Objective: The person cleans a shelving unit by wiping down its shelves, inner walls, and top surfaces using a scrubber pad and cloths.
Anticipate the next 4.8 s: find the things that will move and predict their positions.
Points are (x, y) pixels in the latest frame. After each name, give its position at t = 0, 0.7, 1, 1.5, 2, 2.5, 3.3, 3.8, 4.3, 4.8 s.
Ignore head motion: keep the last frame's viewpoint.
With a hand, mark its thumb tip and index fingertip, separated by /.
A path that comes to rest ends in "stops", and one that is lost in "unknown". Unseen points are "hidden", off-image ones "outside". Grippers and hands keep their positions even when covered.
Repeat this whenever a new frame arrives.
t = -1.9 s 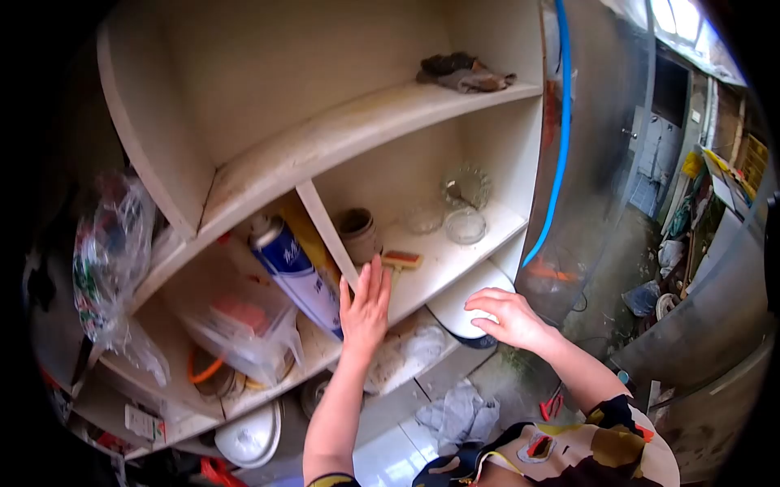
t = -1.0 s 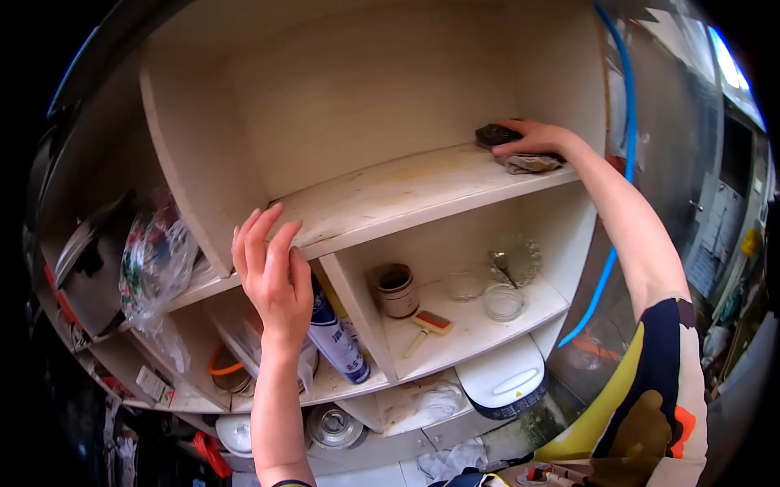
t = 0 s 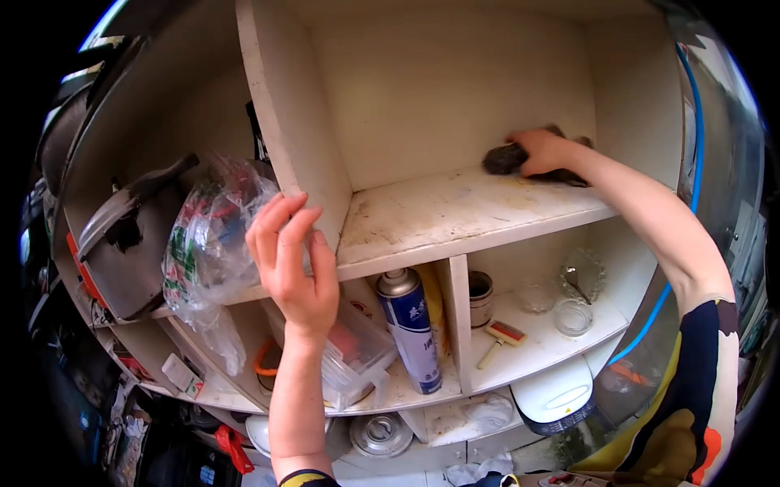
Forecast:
gray cloth bunched with a steel wool scrubber: (534, 161) (503, 158) (545, 173) (622, 155) (492, 177) (591, 176) (608, 193) (571, 213) (656, 183) (524, 167)
left hand: (311, 234)/(314, 212) (317, 239)/(320, 215) (314, 241)/(320, 218) (315, 238)/(321, 219) (318, 239)/(326, 217) (316, 239)/(324, 225) (317, 233)/(313, 188) stops
right hand: (523, 173)/(509, 145) (474, 187)/(453, 166) (528, 181)/(520, 143) (608, 153)/(606, 133) (471, 192)/(472, 166) (582, 186)/(576, 161) (598, 201)/(591, 172) (557, 218)/(553, 195) (654, 184)/(656, 169) (493, 167)/(501, 156)

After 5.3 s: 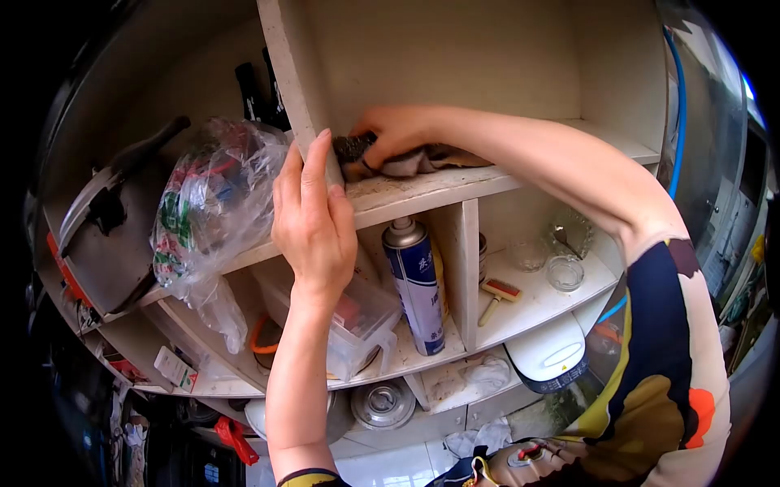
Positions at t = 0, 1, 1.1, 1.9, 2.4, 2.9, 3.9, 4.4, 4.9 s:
gray cloth bunched with a steel wool scrubber: (390, 158) (420, 163) (394, 181) (546, 162) (475, 167) (427, 181) (418, 172) (399, 164) (502, 150)
left hand: (326, 191)/(321, 138) (317, 191)/(304, 136) (315, 191)/(296, 134) (328, 183)/(312, 134) stops
right hand: (368, 169)/(360, 158) (399, 179)/(392, 157) (364, 194)/(359, 171) (526, 164)/(516, 137) (442, 177)/(437, 152) (406, 183)/(377, 171) (393, 174)/(362, 166) (378, 156)/(346, 156) (485, 166)/(448, 154)

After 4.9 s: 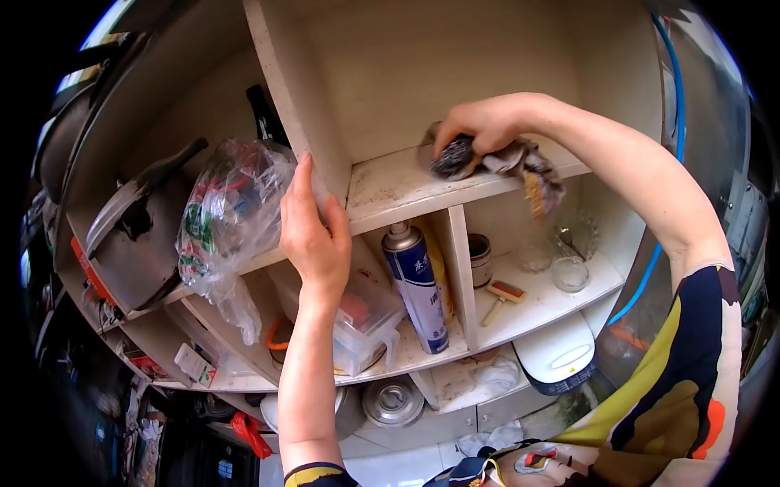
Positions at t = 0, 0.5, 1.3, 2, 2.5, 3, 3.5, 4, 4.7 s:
gray cloth bunched with a steel wool scrubber: (487, 157) (423, 155) (411, 163) (465, 137) (399, 178) (393, 173) (391, 183) (390, 171) (397, 175)
right hand: (472, 173)/(438, 164) (423, 125)/(410, 117) (394, 173)/(386, 165) (458, 119)/(447, 117) (387, 191)/(367, 162) (377, 175)/(352, 153) (393, 186)/(362, 170) (378, 170)/(357, 162) (387, 174)/(352, 184)

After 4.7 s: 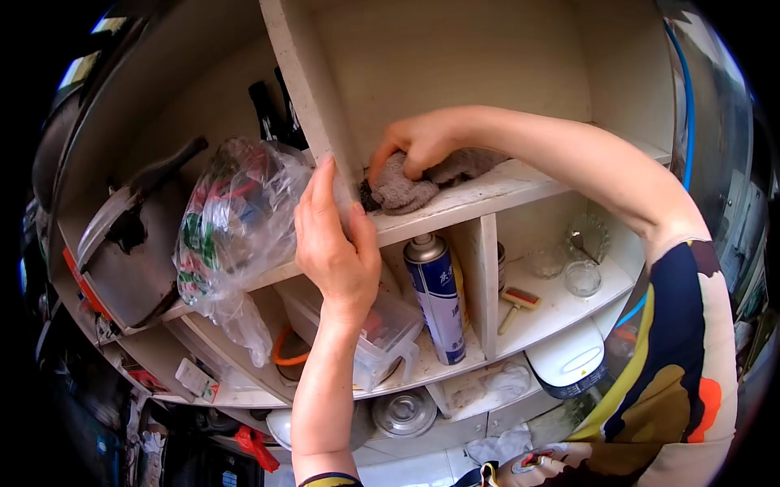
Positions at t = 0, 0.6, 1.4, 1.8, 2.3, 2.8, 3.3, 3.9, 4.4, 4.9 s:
gray cloth bunched with a steel wool scrubber: (420, 180) (489, 171) (433, 200) (396, 211) (409, 208) (417, 227) (576, 137) (549, 152) (507, 173) (474, 180)
left hand: (351, 208)/(328, 161) (349, 209)/(327, 162) (343, 211)/(327, 167) (333, 210)/(323, 164) (328, 205)/(313, 164) (334, 211)/(315, 168) stops
right hand: (411, 180)/(371, 190) (489, 162)/(448, 176) (448, 187)/(400, 207) (409, 203)/(380, 199) (407, 202)/(371, 206) (415, 214)/(374, 216) (574, 137)/(566, 122) (540, 151)/(540, 135) (494, 164)/(499, 147) (468, 179)/(470, 158)

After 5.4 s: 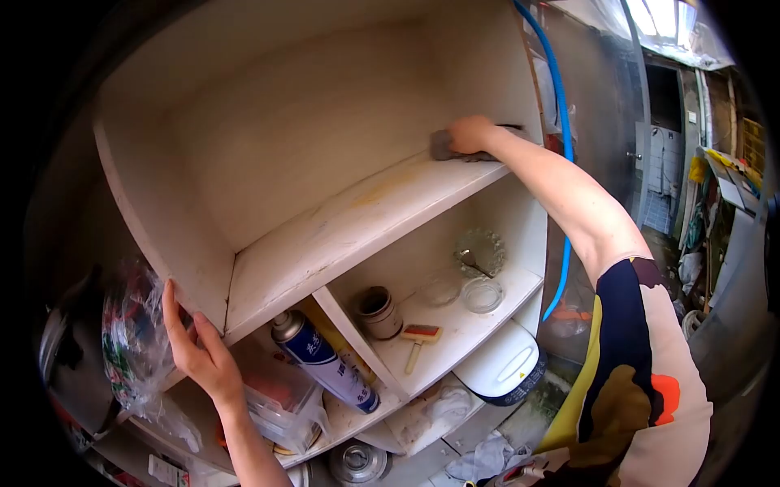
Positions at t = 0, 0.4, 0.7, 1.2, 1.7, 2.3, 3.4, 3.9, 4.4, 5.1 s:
gray cloth bunched with a steel wool scrubber: (463, 145) (358, 199) (395, 169) (312, 213) (313, 206) (339, 192) (402, 162) (454, 139) (332, 199) (263, 244)
right hand: (451, 150)/(455, 141) (353, 200)/(349, 186) (388, 171)/(391, 162) (299, 223)/(301, 212) (292, 218)/(299, 203) (320, 200)/(325, 186) (384, 168)/(390, 153) (439, 141)/(451, 130) (316, 206)/(313, 193) (242, 237)/(230, 237)

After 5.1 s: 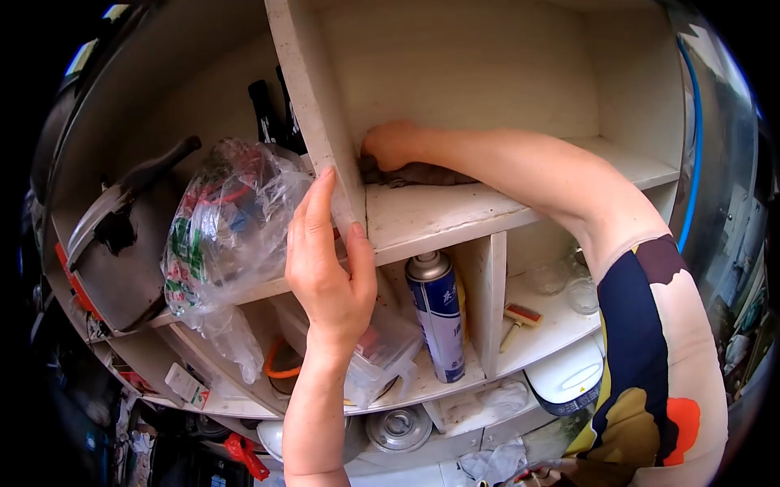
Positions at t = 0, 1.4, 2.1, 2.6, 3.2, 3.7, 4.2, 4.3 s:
gray cloth bunched with a steel wool scrubber: (405, 174) (444, 164) (404, 168) (411, 187) (425, 216) (424, 218) (452, 164) (422, 172)
left hand: (348, 231)/(327, 178) (350, 229)/(328, 174) (350, 227)/(327, 173) (351, 229)/(325, 170) (328, 228)/(307, 168) (330, 223)/(311, 167) stops
right hand: (384, 160)/(366, 157) (414, 166)/(380, 179) (387, 188)/(370, 166) (418, 196)/(385, 189) (440, 213)/(390, 215) (449, 222)/(395, 220) (443, 173)/(424, 154) (412, 189)/(399, 168)

